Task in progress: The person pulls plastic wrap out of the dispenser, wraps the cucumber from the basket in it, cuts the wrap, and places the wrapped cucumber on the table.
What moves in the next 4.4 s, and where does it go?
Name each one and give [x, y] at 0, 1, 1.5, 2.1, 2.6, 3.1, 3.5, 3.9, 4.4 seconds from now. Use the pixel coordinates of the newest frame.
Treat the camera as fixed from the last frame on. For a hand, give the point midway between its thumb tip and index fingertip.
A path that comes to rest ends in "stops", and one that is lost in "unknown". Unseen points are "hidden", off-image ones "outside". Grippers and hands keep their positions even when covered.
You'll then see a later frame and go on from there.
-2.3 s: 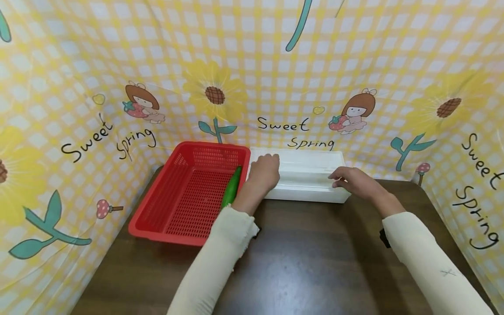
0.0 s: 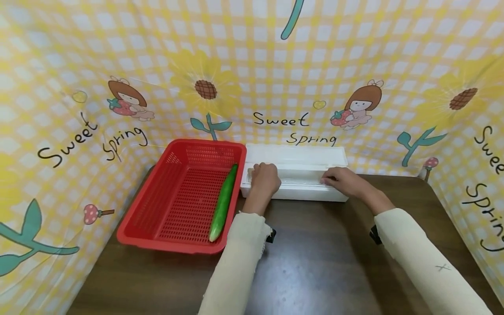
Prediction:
clear plastic wrap sheet: [299, 183] [299, 179] [291, 176] [299, 176] [300, 179] [300, 177] [300, 176] [302, 172] [306, 172]
left hand: [265, 178] [266, 169] [265, 170] [262, 173] [258, 177] [255, 174] [254, 171] [253, 164] [255, 159]
right hand: [312, 182] [312, 184] [296, 183] [316, 179] [321, 180] [323, 177] [328, 174] [336, 170] [346, 171]

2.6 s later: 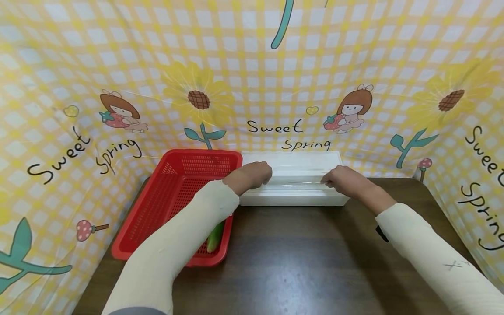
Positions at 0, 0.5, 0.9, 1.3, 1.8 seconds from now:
left hand: [254, 183] [252, 181] [250, 177] [249, 171] [250, 166]
right hand: [317, 184] [319, 181] [324, 177] [331, 174] [341, 174]

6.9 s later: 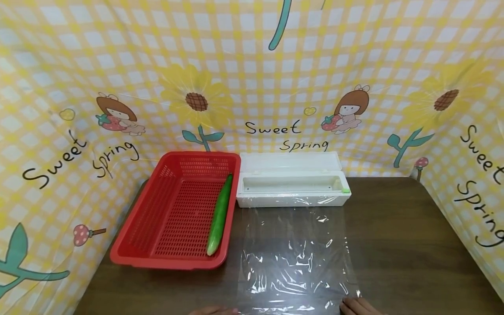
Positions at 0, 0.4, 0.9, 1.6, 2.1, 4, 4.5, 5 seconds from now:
green cucumber: [220, 214] [220, 214] [220, 214] [218, 215] [213, 209] [217, 160] [239, 164] [275, 175]
left hand: outside outside [206, 205] [215, 206] [210, 205] [211, 161] [231, 166] [262, 181]

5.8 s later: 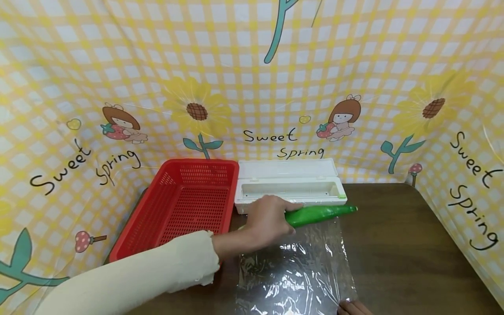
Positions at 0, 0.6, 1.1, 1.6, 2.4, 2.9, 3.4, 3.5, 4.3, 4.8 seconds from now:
green cucumber: [303, 216] [304, 250] [303, 258] [304, 275] [304, 277] [303, 276] [301, 277] [303, 277] [297, 279] [296, 278]
clear plastic wrap sheet: [295, 263] [303, 266] [305, 269] [303, 257] [298, 251] [295, 248] [293, 244] [293, 243] [292, 248] [292, 248]
left hand: [290, 218] [295, 244] [297, 256] [301, 274] [298, 279] [301, 273] [295, 260] [295, 263] [265, 296] [259, 305]
right hand: [329, 311] [331, 312] [330, 312] [331, 312] [327, 304] [326, 288] [322, 276] stops

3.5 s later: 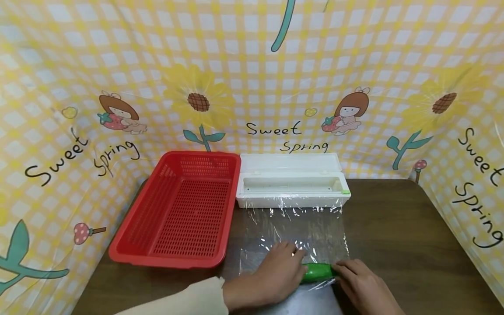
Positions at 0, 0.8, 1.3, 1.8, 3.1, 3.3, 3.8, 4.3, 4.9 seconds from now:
green cucumber: [306, 273] [299, 274] [299, 274] [298, 273] [299, 267] stops
left hand: [297, 259] [267, 291] [261, 300] [255, 280] [248, 251] [249, 249] [257, 250] [256, 252] [263, 264]
right hand: [325, 271] [325, 272] [323, 271] [324, 271] [328, 255] [328, 255] [320, 257] [317, 259] [318, 260]

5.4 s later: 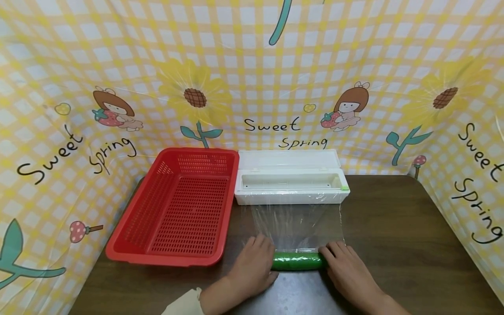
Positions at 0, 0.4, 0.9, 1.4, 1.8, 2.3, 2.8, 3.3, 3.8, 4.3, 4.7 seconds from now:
left hand: [266, 260] [262, 261] [261, 261] [261, 263] [261, 263] [261, 265] [259, 268] [260, 273] [277, 268] [271, 264] [271, 266]
right hand: [315, 257] [317, 257] [319, 260] [329, 249] [332, 241] [297, 265] [298, 268] [299, 270] [300, 270] [301, 272] [293, 267]

